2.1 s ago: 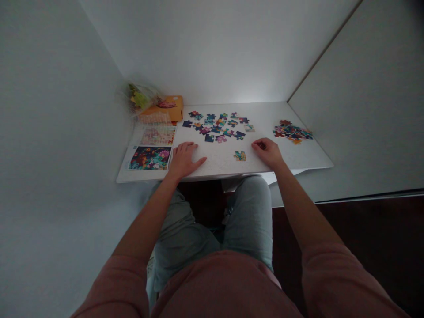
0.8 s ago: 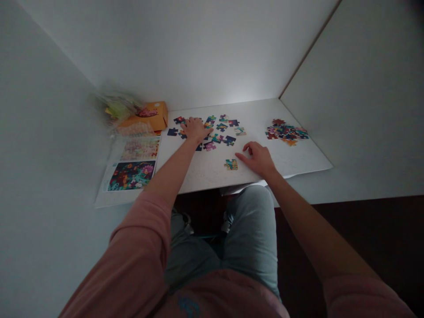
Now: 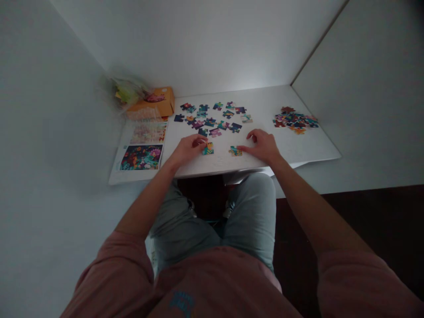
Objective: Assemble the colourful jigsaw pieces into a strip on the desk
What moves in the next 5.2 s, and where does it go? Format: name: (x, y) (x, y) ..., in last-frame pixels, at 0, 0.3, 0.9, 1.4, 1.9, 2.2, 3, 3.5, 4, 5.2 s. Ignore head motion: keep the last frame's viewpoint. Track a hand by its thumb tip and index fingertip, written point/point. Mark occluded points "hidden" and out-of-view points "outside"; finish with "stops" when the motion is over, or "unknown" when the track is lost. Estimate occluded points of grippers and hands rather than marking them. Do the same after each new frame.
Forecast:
orange and teal jigsaw piece: (207, 148) (206, 153) (205, 154) (205, 154) (188, 155) (187, 155) (187, 154) (188, 154) (188, 155) (194, 162)
left hand: (208, 143)/(209, 139) (205, 160)/(201, 150) (203, 163)/(200, 153) (201, 162)/(201, 154) (183, 162)/(184, 154) (181, 162)/(182, 153) (179, 162)/(184, 152) (179, 161)/(184, 151) (179, 162)/(183, 152) (203, 176)/(208, 165)
right hand: (240, 148)/(248, 140) (241, 148)/(247, 141) (239, 156)/(241, 146) (240, 154)/(240, 146) stops

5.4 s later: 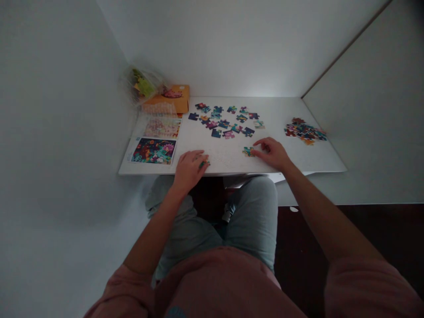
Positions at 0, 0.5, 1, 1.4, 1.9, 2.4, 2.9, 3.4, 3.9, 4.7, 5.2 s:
orange and teal jigsaw piece: (206, 162) (197, 153) stops
pale white and green jigsaw piece: (259, 125) (259, 125) (259, 125) (259, 125) (259, 125) (259, 125) (259, 125) (260, 124) (235, 136) (222, 154) (221, 154)
left hand: (208, 164)/(211, 157) (199, 156)/(202, 150) (200, 155)/(205, 145) (210, 119)/(212, 116) (214, 115)/(216, 111) (238, 132)/(238, 121) (243, 126)/(242, 117) (266, 128)/(260, 121) (241, 129)/(240, 126) (220, 160)/(217, 148) (220, 160)/(219, 151)

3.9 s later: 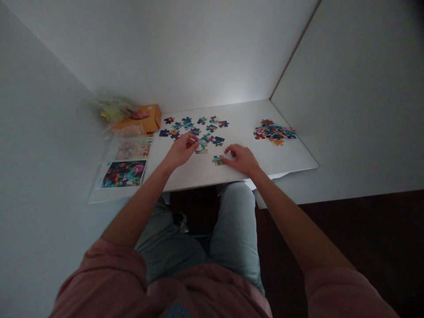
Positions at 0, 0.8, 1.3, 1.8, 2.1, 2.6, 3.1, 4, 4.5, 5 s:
green and yellow jigsaw piece: (219, 160) (219, 160) (220, 161) (206, 166) (206, 166) (206, 167) (203, 166) (223, 161) stops
pale white and green jigsaw piece: (201, 148) (188, 169) (187, 170) (194, 169) (193, 168) (192, 169) (195, 167) (214, 162) stops
left hand: (200, 143)/(200, 139) (182, 177)/(180, 165) (182, 177)/(182, 168) (188, 174)/(189, 166) (188, 175)/(189, 166) (194, 184)/(198, 174) (188, 176)/(183, 160) (169, 172)/(170, 163) (168, 171)/(168, 163) (168, 170)/(168, 158)
right hand: (224, 159)/(226, 154) (221, 163)/(223, 156) (221, 167)/(222, 158) (208, 172)/(208, 163) (208, 172)/(207, 163) (207, 172)/(206, 162) (210, 169)/(206, 165) (231, 162)/(226, 159) (231, 153)/(229, 141) (231, 146)/(230, 140)

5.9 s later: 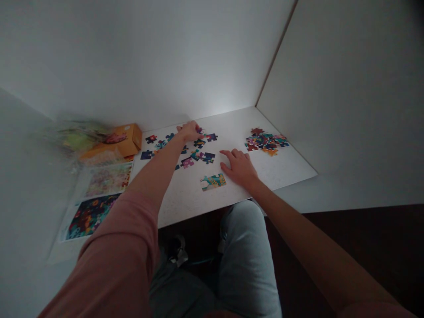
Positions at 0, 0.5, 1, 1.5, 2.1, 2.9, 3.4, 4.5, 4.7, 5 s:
purple, teal and white jigsaw piece: (199, 131) (185, 187) (195, 190) stops
left hand: (204, 137)/(200, 130) (185, 180)/(186, 173) (194, 189)/(195, 182) (200, 198)/(197, 186) (199, 196)/(198, 186) (196, 196)/(197, 187) stops
right hand: (224, 164)/(221, 152) (217, 175)/(217, 159) (218, 179)/(220, 161) (217, 179)/(219, 161) (217, 181)/(219, 161) (217, 178)/(216, 161) stops

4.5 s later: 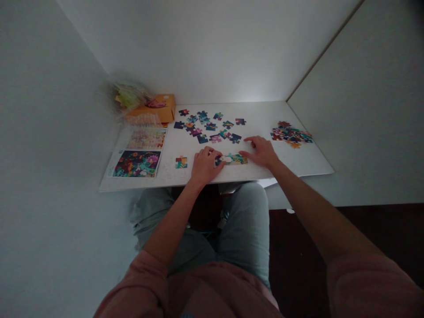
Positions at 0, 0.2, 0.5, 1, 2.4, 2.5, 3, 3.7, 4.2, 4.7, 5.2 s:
left hand: (225, 161)/(224, 156) (224, 161)/(224, 156) (224, 161)/(224, 155) (223, 160)/(223, 154) (224, 162)/(224, 158) (224, 162)/(224, 157) (224, 162)/(224, 158) (212, 158)/(211, 150) (180, 167)/(178, 157) (182, 171)/(179, 164) (183, 173)/(179, 163)

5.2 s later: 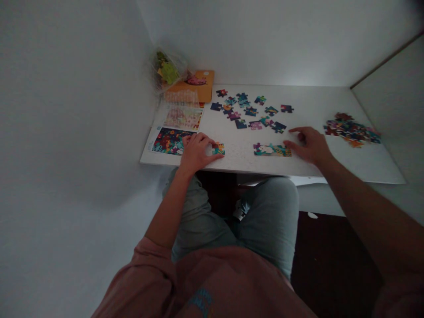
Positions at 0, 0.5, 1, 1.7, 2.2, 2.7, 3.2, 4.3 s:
teal and magenta jigsaw piece: (266, 122) (266, 122) (266, 122) (266, 122) (265, 120) (266, 121) (249, 149) (249, 148)
left hand: (223, 156)/(218, 145) (222, 154)/(223, 146) (223, 152)/(224, 143) (223, 152)/(225, 143) (222, 152)/(224, 144) (222, 153)/(224, 145) (225, 154)/(223, 144) (253, 154)/(254, 148)
right hand: (286, 143)/(291, 132) (287, 142)/(292, 132) (289, 141)/(291, 131) (281, 124)/(289, 118) (266, 124)/(273, 123) (272, 124)/(274, 120) (270, 142)/(264, 137) (279, 156)/(278, 145)

